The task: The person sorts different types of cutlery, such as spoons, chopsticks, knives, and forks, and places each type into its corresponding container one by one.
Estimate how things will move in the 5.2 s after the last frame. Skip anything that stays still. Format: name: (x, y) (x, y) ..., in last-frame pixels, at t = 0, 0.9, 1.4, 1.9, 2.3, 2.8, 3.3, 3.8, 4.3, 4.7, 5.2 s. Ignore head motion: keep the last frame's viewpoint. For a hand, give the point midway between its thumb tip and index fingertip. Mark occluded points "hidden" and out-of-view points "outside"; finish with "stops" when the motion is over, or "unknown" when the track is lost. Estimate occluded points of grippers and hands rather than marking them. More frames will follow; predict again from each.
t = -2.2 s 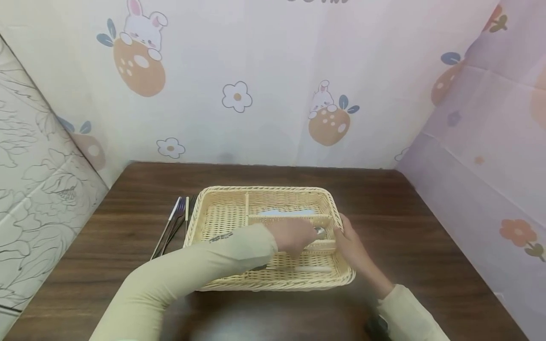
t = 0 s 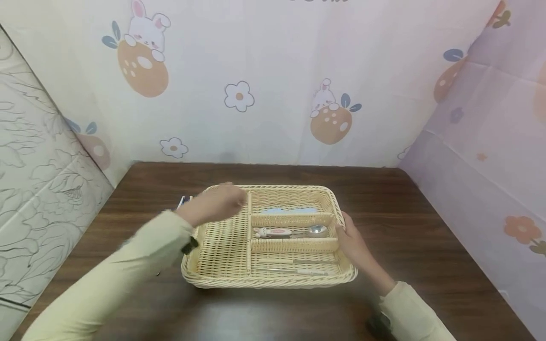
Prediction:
white-handled metal chopstick: (180, 203) (169, 224) (161, 221) (213, 207) (276, 229) (302, 255) (295, 260) (294, 265) stops
left hand: (244, 211) (172, 226) (172, 220) (217, 216) (281, 236) (309, 258) (304, 260) (306, 264) (308, 261) (272, 228) (210, 200)

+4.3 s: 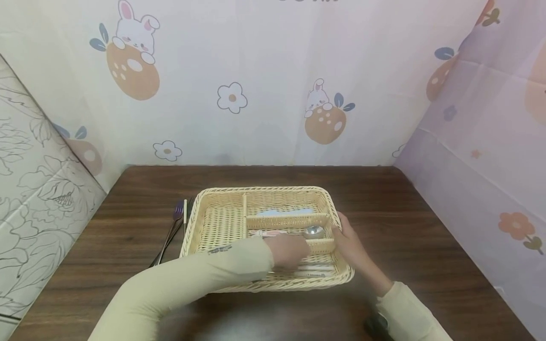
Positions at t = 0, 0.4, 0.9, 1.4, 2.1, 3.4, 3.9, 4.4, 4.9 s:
cream-handled metal chopstick: (185, 224) (185, 224) (185, 224) (185, 224) (180, 217) (283, 239) (285, 260) (288, 260) (290, 261)
left hand: (305, 262) (267, 231) (203, 204) (189, 225) (187, 219) (292, 242) (294, 257) (304, 262) (303, 261)

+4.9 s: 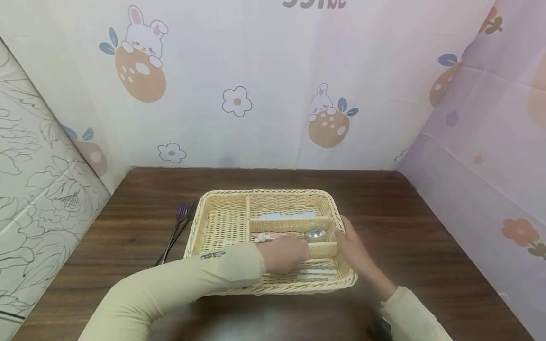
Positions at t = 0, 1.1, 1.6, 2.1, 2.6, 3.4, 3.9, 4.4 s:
black fork: (177, 237) (177, 237) (177, 237) (175, 239) (175, 239) (177, 235) (179, 218) (203, 213)
left hand: (306, 263) (202, 214) (182, 228) (184, 230) (185, 231) (183, 227) (187, 210) (208, 206)

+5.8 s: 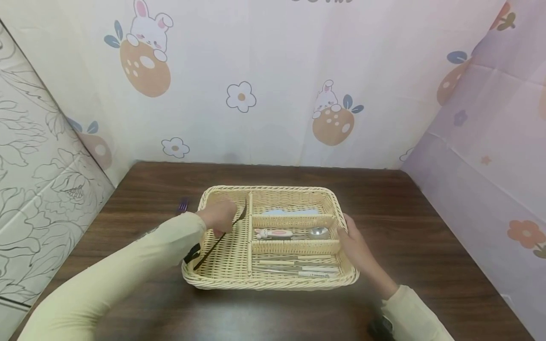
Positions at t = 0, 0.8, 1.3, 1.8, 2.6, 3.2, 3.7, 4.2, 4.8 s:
purple metallic fork: (183, 208) (183, 208) (183, 208) (164, 237) (168, 231) (180, 214) (215, 219) (217, 227) (219, 233)
left hand: (232, 229) (236, 229) (197, 201) (177, 224) (176, 223) (186, 204) (223, 208) (226, 219) (230, 224)

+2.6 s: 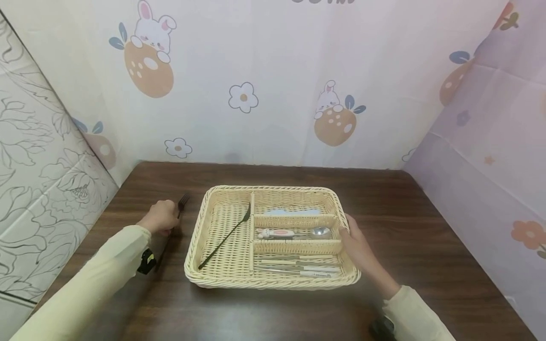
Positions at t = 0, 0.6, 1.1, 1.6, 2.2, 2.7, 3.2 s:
purple metallic fork: (171, 230) (183, 213) (218, 219) (220, 226) (221, 233) stops
left hand: (179, 222) (189, 204) (225, 208) (228, 219) (232, 223) (234, 224) (236, 227)

